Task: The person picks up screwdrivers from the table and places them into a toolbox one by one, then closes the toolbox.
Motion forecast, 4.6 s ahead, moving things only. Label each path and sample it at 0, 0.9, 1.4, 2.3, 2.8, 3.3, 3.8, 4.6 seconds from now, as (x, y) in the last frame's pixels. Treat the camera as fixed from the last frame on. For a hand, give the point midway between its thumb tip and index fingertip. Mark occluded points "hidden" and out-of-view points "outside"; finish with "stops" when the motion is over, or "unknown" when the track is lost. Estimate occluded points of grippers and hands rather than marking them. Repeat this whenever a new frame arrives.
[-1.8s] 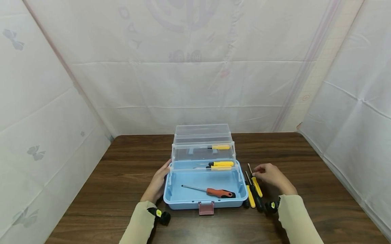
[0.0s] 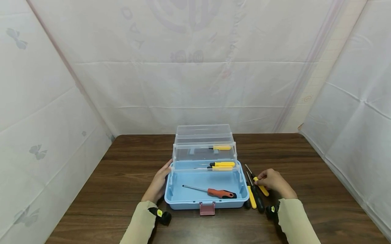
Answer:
yellow-handled flathead screwdriver: (258, 182) (259, 181) (260, 180) (260, 175) (258, 170) (257, 167) (256, 165) (251, 160)
right hand: (254, 184) (255, 184) (256, 182) (255, 177) (254, 173) (253, 170) (251, 166) (246, 161)

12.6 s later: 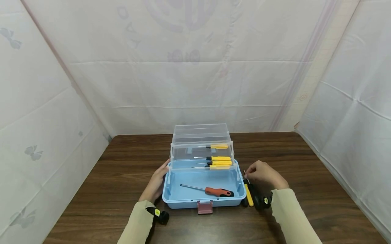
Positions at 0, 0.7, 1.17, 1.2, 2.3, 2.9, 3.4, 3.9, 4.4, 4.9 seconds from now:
yellow-handled screwdriver with black neck: (247, 191) (247, 191) (248, 190) (248, 190) (248, 191) (248, 189) (249, 187) (249, 185) (249, 181) (251, 176)
right hand: (242, 178) (241, 184) (242, 185) (242, 185) (242, 186) (241, 185) (243, 183) (242, 181) (242, 177) (244, 173)

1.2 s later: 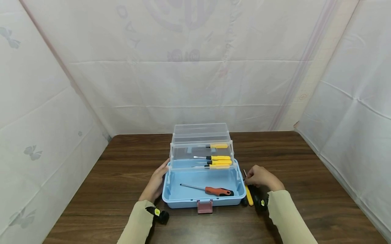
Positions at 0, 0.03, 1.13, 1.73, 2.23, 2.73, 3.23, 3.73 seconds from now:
yellow-handled screwdriver with black neck: (247, 190) (247, 190) (248, 190) (248, 189) (249, 186) (248, 184) (248, 180) (251, 175)
right hand: (242, 185) (241, 185) (241, 186) (241, 185) (242, 182) (242, 181) (242, 177) (243, 172)

